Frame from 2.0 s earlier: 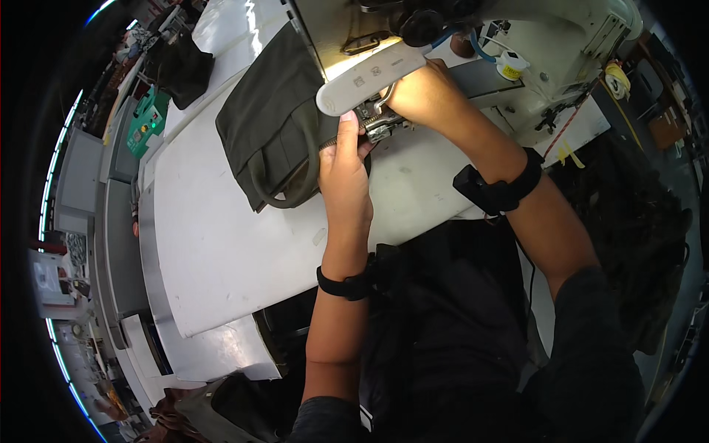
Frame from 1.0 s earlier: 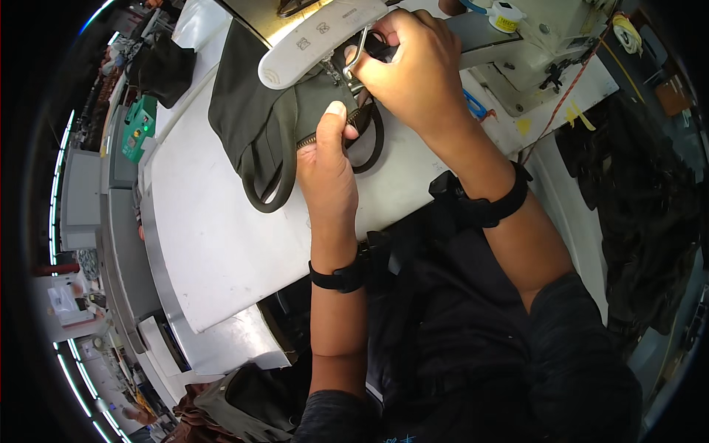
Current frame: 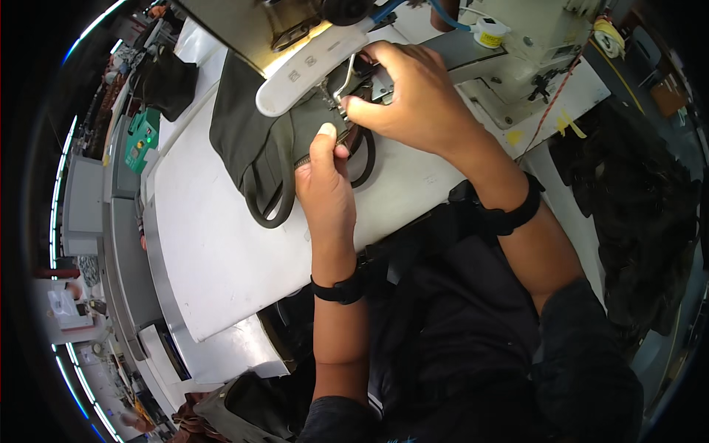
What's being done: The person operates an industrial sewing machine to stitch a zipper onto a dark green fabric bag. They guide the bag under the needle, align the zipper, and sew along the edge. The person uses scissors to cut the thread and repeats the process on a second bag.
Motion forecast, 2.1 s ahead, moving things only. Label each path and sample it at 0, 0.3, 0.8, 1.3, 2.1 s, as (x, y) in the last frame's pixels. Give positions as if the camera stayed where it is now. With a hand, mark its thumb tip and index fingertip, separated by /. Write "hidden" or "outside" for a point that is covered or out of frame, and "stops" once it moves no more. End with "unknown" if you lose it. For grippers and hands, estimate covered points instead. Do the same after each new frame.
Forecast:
dark green fabric bag with zipper: (266, 133) (274, 144) (266, 141) (264, 133) (249, 124)
metal swing-away sewing guide: (346, 86) (331, 87) (345, 82) stops
left hand: (324, 128)/(339, 136) (319, 130)/(333, 134) (322, 127)/(338, 142) (328, 134)/(347, 157) (323, 134)/(315, 138)
right hand: (355, 97)/(370, 62) (345, 101)/(353, 63) (361, 82)/(366, 45) (353, 77)/(370, 71) (351, 79)/(367, 60)

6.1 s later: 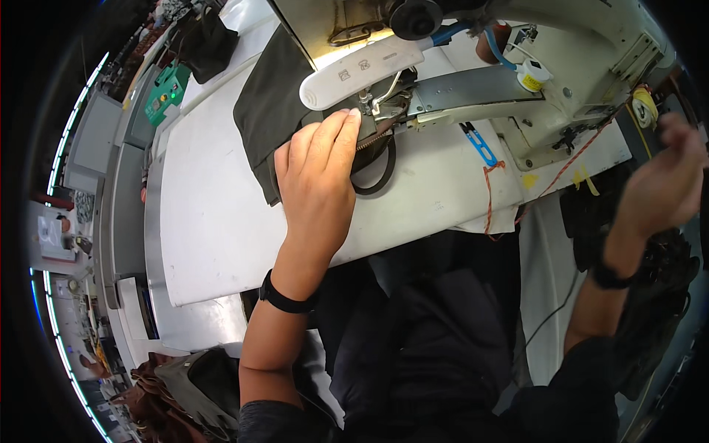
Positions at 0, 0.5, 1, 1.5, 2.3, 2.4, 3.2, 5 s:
dark green fabric bag with zipper: (282, 116) (282, 117) (282, 115) (282, 124) (269, 121) (270, 122) (274, 114) (291, 103)
metal swing-away sewing guide: (385, 94) (405, 88) (406, 81) stops
left hand: (331, 155)/(351, 117) (334, 155)/(353, 119) (333, 151)/(354, 118) (345, 154)/(364, 136) (347, 142)/(361, 125) (348, 142)/(361, 125) (356, 142)/(364, 126) (358, 133)/(366, 116)
right hand: (637, 139)/(621, 121) (384, 100)/(403, 96) (409, 103)/(432, 92) (380, 134)/(373, 144) (383, 119)/(377, 134) (383, 118)/(378, 133) (392, 93)/(386, 107) unknown

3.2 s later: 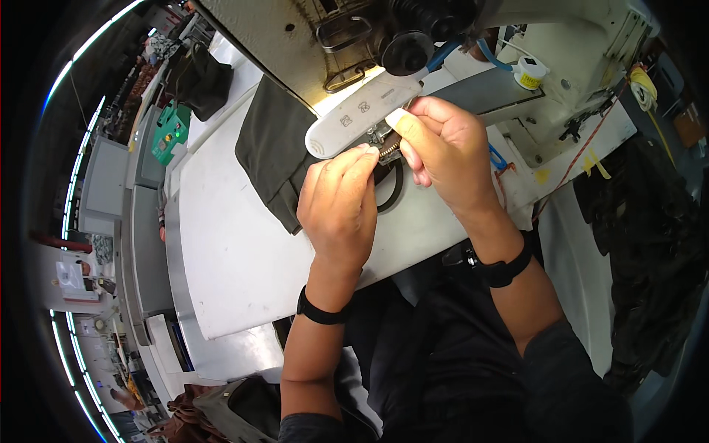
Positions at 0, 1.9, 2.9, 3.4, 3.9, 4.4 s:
dark green fabric bag with zipper: (282, 150) (298, 135) (283, 154) (283, 151) (276, 136) (278, 131)
left hand: (367, 166)/(373, 151) (368, 157)/(374, 140) (350, 159)/(360, 143) (356, 155)/(366, 141) (368, 168)/(368, 155) (335, 139)/(355, 111)

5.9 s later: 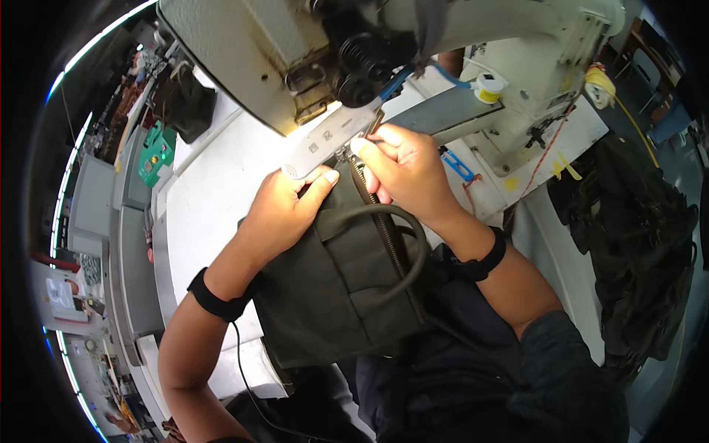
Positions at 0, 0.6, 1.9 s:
left hand: (332, 180)/(330, 182) (326, 178)/(327, 176) (322, 163)/(323, 164)
right hand: (357, 144)/(353, 153) (356, 205)/(342, 213) (388, 254)/(386, 269)

